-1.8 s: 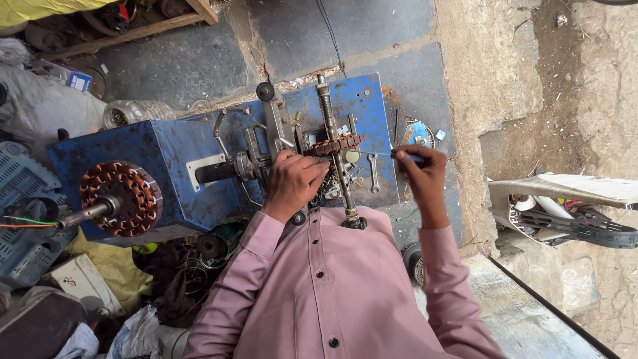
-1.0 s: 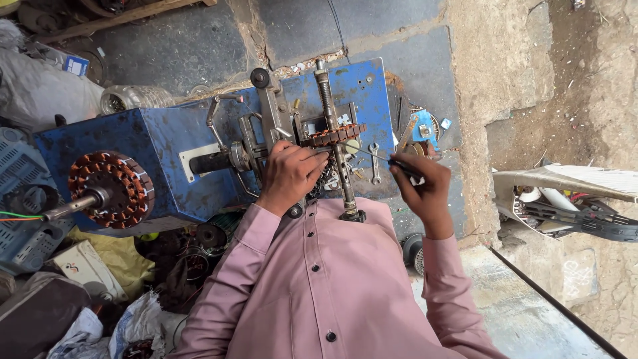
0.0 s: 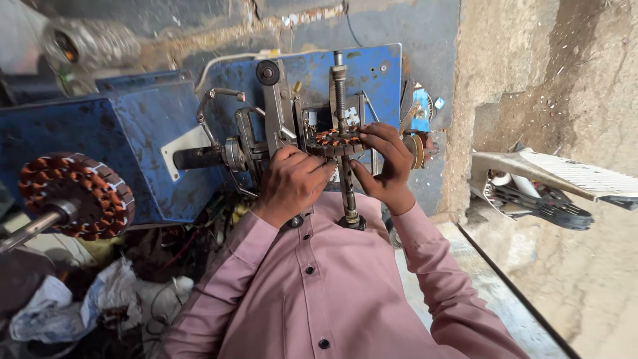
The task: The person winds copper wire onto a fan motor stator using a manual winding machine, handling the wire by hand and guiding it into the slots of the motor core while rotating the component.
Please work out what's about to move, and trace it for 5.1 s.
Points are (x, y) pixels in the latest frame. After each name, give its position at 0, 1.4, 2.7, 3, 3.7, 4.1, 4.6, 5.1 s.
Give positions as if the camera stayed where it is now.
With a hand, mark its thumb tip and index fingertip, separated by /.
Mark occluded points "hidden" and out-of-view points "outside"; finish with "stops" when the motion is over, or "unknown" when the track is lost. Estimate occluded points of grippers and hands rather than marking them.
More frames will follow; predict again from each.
partly wound fan stator core: (339, 143) (340, 149) (340, 152) (337, 152) (363, 148) (369, 144) (351, 134) (335, 158)
left hand: (327, 173)/(332, 166) (332, 178)/(332, 174) (334, 178)/(331, 175) (333, 177)/(330, 177) (355, 182)/(363, 175) (381, 144)/(370, 134) (346, 117)/(337, 100) (331, 80)/(320, 80)
right hand: (351, 159)/(362, 135) (346, 155)/(361, 157) (357, 165)/(365, 145) (351, 157)/(363, 143) (354, 165)/(355, 165) (365, 156)/(362, 156) (361, 145)/(360, 146) (345, 157)/(354, 150)

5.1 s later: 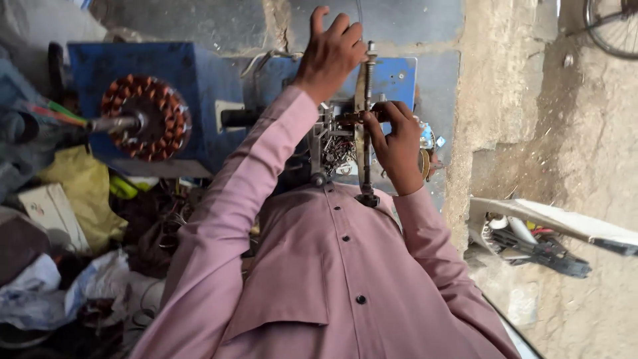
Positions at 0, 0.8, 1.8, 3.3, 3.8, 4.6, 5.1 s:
partly wound fan stator core: (359, 119) (359, 109) (340, 112) (348, 112) stops
spring-loaded metal clamp spindle: (366, 130) (366, 130) (366, 130) (346, 121) stops
left hand: (364, 56)/(356, 53) (360, 35)/(349, 30) (362, 34)/(354, 30) (90, 153)/(65, 162) (253, 176)/(273, 170) (251, 184)/(262, 182) (249, 185)/(259, 183)
right hand: (368, 116)/(375, 115) (382, 86)/(381, 86) (345, 110)/(336, 107) (352, 66)/(349, 74) (340, 86)/(345, 77) stops

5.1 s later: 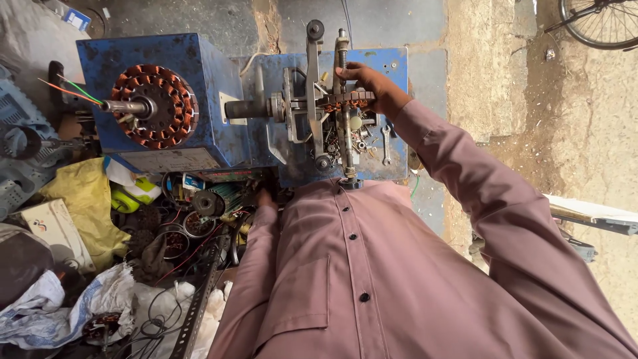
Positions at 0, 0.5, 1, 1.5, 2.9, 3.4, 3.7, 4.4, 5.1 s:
left hand: (256, 184)/(265, 182) (135, 188)/(137, 173) (93, 130)/(108, 110) (92, 131)/(102, 113) stops

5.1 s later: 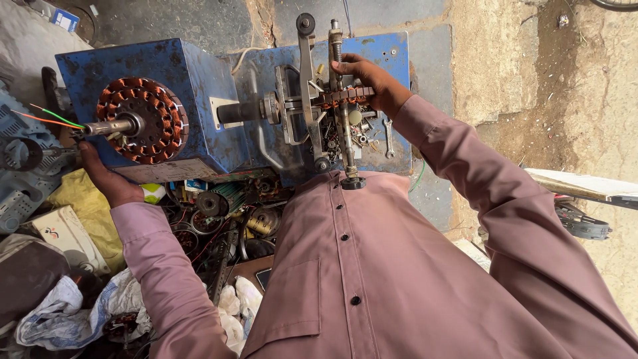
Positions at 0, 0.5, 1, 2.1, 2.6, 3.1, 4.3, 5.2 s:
partly wound fan stator core: (347, 96) (347, 97) (348, 98) (349, 97) (368, 95) (361, 98) (344, 95) (364, 96)
spring-loaded metal clamp spindle: (343, 107) (343, 108) (344, 109) (345, 108) (367, 107) (362, 107) (357, 89) (357, 89)
left hand: (82, 149)/(88, 128) (83, 150)/(89, 128) (84, 151)/(89, 131) (83, 152)/(94, 141) (218, 180)/(222, 173) (334, 73)/(341, 75) (354, 119)/(348, 113) (353, 119)/(351, 123)
right hand: (334, 63)/(338, 58) (335, 64)/(340, 59) (336, 64)/(338, 60) (372, 88)/(383, 73) (352, 115)/(376, 81) (390, 91)/(384, 83) (363, 83)/(353, 93) (362, 126)/(368, 113)

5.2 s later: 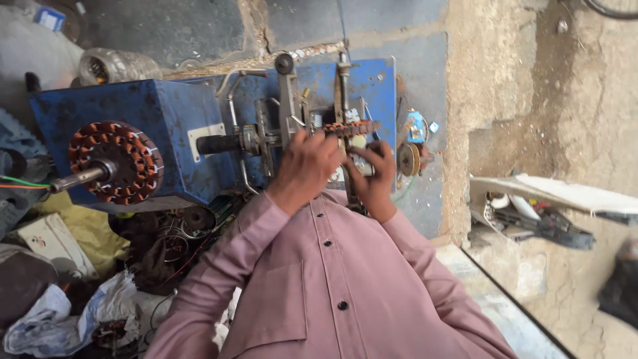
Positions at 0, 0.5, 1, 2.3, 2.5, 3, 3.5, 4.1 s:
partly wound fan stator core: (349, 130) (356, 128) (345, 130) (348, 118) (352, 121) (340, 130) (335, 134) (341, 125)
left hand: (335, 160)/(333, 163) (358, 119)/(352, 115) (337, 158)/(324, 153) (334, 136)/(326, 131) (349, 107)/(343, 105) (333, 93)/(324, 98) (316, 99)/(315, 102) (327, 76)/(323, 83)
right hand: (346, 159)/(352, 148) (355, 144)/(353, 142) (336, 151)/(338, 143) (346, 157)/(349, 154) (352, 150)/(355, 149) (346, 146)/(350, 146) (340, 148)/(346, 147) (340, 170)/(347, 171)

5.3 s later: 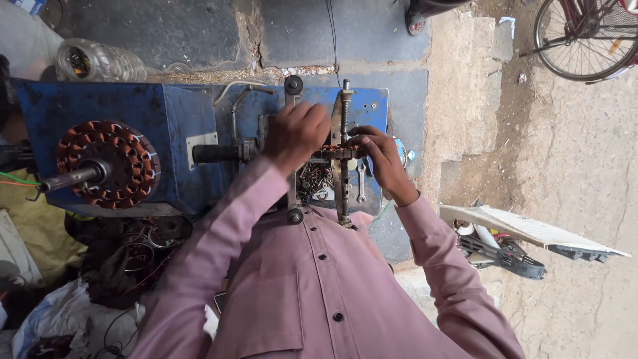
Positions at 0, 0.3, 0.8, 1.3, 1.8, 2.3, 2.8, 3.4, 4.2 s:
partly wound fan stator core: (339, 153) (341, 149) (349, 149) (361, 150) (346, 153) stops
left hand: (321, 118)/(315, 125) (354, 196)/(350, 182) (329, 212)/(330, 205) (356, 157)/(354, 158) (338, 133)/(337, 131) (330, 104)/(328, 108) (339, 89)/(335, 91) (330, 77)/(335, 61) (367, 100)/(364, 93)
right hand: (363, 137)/(347, 142) (366, 135)/(348, 141) (361, 138)/(365, 126) (348, 169)/(346, 165) (344, 160)/(339, 156) (366, 158)/(366, 156) (346, 92)/(348, 104) (339, 76)/(348, 90) (375, 84)/(375, 97)

